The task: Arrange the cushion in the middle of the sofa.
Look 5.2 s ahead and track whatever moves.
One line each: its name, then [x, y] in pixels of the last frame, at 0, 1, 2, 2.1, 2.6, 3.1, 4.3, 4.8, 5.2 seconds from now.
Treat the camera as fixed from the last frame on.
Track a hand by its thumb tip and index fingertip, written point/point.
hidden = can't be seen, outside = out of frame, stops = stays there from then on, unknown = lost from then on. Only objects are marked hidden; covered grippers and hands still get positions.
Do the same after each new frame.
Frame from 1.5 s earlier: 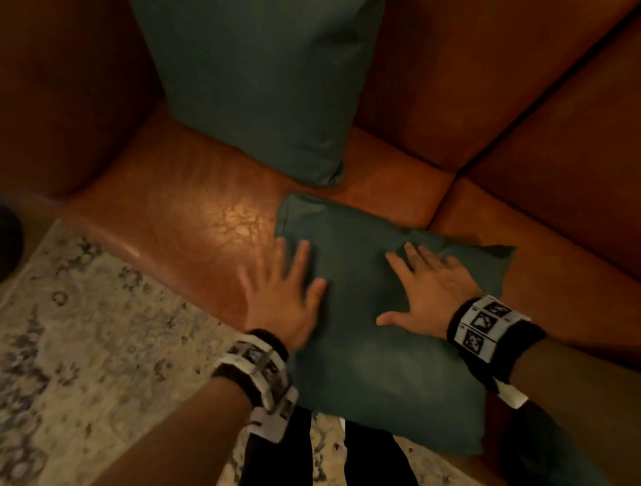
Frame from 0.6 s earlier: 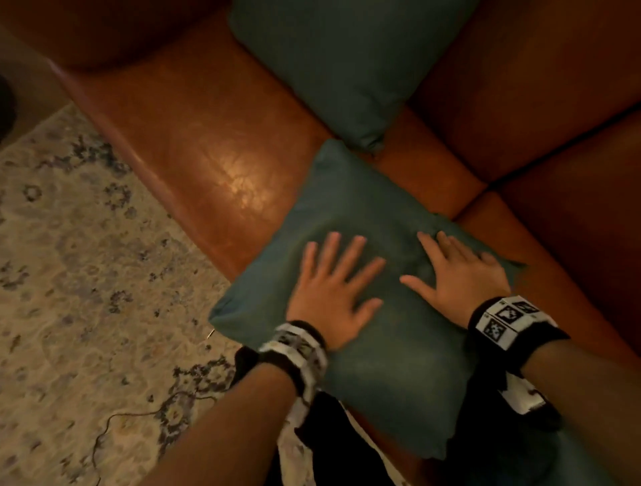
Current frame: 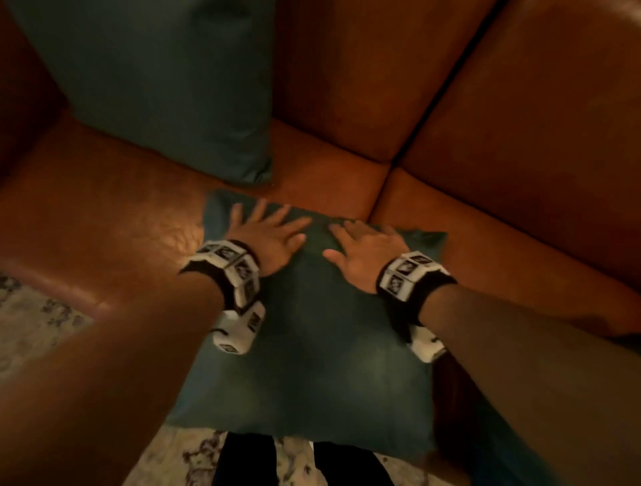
left hand: [302, 233]/[305, 214] [342, 288]/[327, 249] [372, 396]/[403, 362] [362, 392]/[394, 366] [351, 380]/[378, 334] [293, 373]/[303, 365] [296, 347]/[314, 355] [269, 184]/[303, 208] [195, 176]/[182, 184]
right hand: [328, 249]/[334, 228] [345, 284]/[353, 243] [404, 386]/[421, 374] [412, 404]/[427, 398] [357, 402]/[356, 422] [355, 428]/[369, 460] [329, 327]/[321, 334] [377, 201]/[357, 210] [464, 251]/[469, 247]

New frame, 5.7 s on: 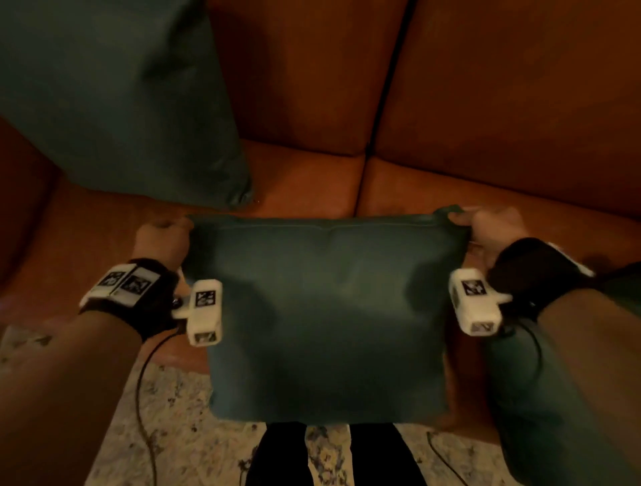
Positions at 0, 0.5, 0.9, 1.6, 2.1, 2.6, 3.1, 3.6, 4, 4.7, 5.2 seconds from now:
dark green cushion: [325, 313] [382, 253] [345, 304] [347, 336] [338, 328] stops
left hand: [189, 219]/[193, 225] [142, 317]/[138, 312] [235, 398]/[229, 382] [263, 378]/[237, 339] [310, 276]/[317, 243] [226, 231]/[229, 238] [325, 274]/[329, 244] [335, 294]/[323, 257] [200, 388]/[188, 383] [222, 406]/[194, 391] [227, 297]/[208, 278]
right hand: [446, 214]/[447, 216] outside [428, 407]/[439, 400] [423, 397]/[448, 362] [360, 315]/[385, 313] [356, 317]/[382, 314] [358, 309]/[386, 308] [339, 319]/[355, 294] [330, 315]/[342, 276] [311, 320]/[322, 256] [377, 281]/[392, 245]

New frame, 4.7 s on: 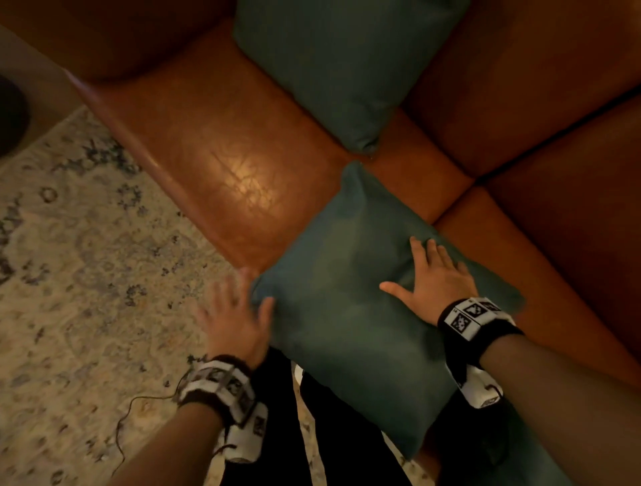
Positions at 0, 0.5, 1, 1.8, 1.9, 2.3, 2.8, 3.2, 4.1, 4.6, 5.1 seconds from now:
left hand: [267, 298]/[245, 273] [327, 217]/[313, 191] [364, 202]/[364, 184] [422, 315]/[439, 286] [419, 290]/[433, 255] [401, 332]/[430, 312] [378, 384]/[411, 380] [399, 261]/[408, 227] [350, 159]/[344, 141] [321, 362]/[317, 364] [237, 325]/[244, 303]
right hand: [382, 279]/[415, 237] [454, 284]/[475, 265] [491, 295]/[502, 287] [459, 302]/[466, 287] [477, 318]/[486, 306] [423, 371]/[448, 372] [426, 394]/[447, 401] [458, 403]/[476, 403] [520, 303]/[521, 299] [373, 404]/[365, 407] [394, 456]/[406, 445]

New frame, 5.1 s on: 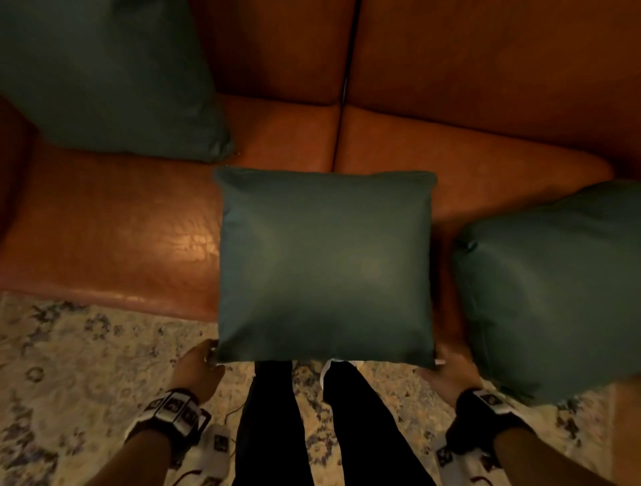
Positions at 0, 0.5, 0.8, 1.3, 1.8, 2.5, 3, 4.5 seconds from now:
dark green cushion: [327, 266] [343, 200] [348, 76] [346, 44] [355, 41] [351, 47] [349, 47] [347, 61]
left hand: [222, 368]/[219, 346] [138, 214]/[142, 208] outside outside outside outside outside outside
right hand: [417, 371]/[424, 356] [555, 232]/[569, 199] [566, 13]/[569, 1] outside outside outside outside/[527, 4] outside/[468, 2]

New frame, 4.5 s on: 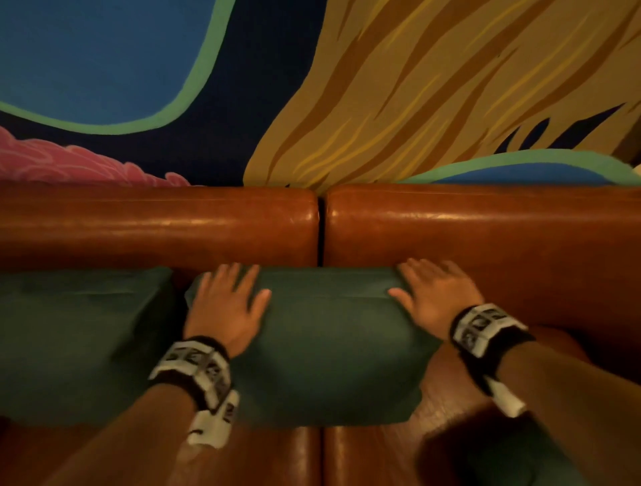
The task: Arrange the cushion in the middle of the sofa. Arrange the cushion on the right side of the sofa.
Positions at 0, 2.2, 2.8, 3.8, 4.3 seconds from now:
dark green cushion: [320, 346] [326, 324] [330, 340] stops
dark green cushion: [531, 461] [531, 461] [531, 461] outside outside
left hand: [264, 295]/[253, 272] [301, 431]/[299, 425] outside [459, 473]/[463, 464] [480, 484]/[469, 464]
right hand: [392, 290]/[406, 280] [348, 444]/[351, 438] outside outside [614, 386]/[595, 380]

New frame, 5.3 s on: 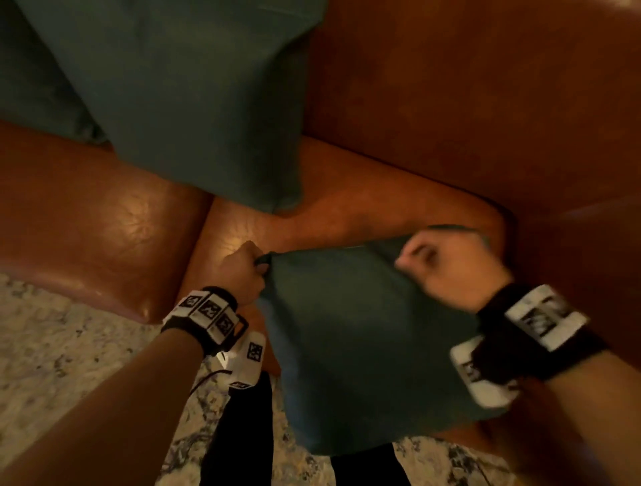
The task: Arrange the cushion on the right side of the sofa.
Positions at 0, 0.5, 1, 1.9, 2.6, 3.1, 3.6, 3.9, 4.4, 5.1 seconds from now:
dark green cushion: [376, 341] [390, 335] [396, 345] [330, 336] [332, 333] [328, 334] [341, 340] [349, 343] [344, 340] [325, 332]
left hand: [260, 267]/[260, 262] [259, 281]/[257, 261] [254, 282]/[246, 277] [352, 365]/[337, 277] [358, 353]/[345, 268] [357, 385]/[335, 292] [413, 206]/[392, 195] [411, 211]/[402, 210] [409, 218]/[418, 213] [400, 228]/[403, 214]
right hand: [401, 264]/[410, 267] [305, 296]/[321, 293] [262, 269]/[260, 270] [410, 219]/[400, 222] [402, 234]/[386, 230] [416, 197]/[417, 185] [413, 224]/[406, 201] [411, 230]/[420, 222] [414, 239]/[416, 231] [448, 266]/[451, 256]

